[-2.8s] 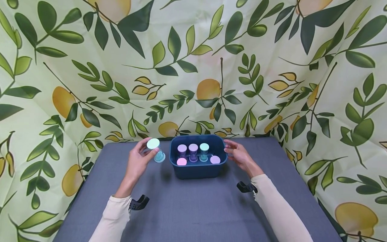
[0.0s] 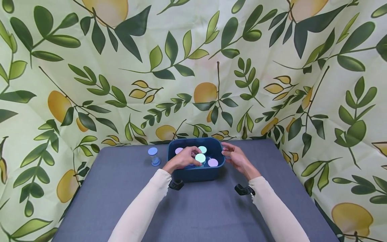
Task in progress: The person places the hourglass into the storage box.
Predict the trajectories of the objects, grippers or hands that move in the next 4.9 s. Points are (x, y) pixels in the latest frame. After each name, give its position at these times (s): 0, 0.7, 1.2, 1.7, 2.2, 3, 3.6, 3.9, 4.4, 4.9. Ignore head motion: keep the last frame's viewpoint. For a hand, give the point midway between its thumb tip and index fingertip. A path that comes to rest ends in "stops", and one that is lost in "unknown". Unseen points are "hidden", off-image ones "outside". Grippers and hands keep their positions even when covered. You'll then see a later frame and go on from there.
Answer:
left hand: (203, 161) (204, 165) (204, 165) (205, 164) (201, 159) (186, 152) (169, 145) (160, 144) (151, 146) (150, 150)

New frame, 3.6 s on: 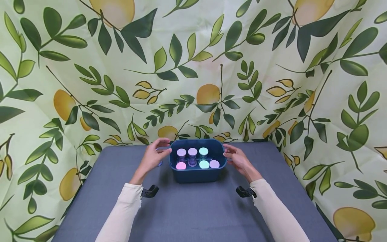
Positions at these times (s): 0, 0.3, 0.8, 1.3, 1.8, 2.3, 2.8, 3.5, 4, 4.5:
blue hourglass: (158, 161) (158, 161) (158, 161) (158, 161) (156, 157) (156, 157) (155, 158) (155, 157) (156, 150) (157, 147)
left hand: (171, 146) (163, 144) (153, 146) (153, 150) (154, 152) (155, 153) (155, 153) (154, 151) (155, 145) (157, 141)

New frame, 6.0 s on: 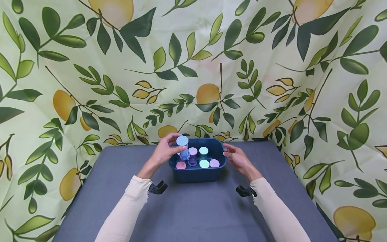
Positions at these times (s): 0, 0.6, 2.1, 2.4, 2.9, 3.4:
blue hourglass: (184, 148) (190, 155) (192, 163) stops
left hand: (185, 143) (192, 152) (194, 163) (195, 165) stops

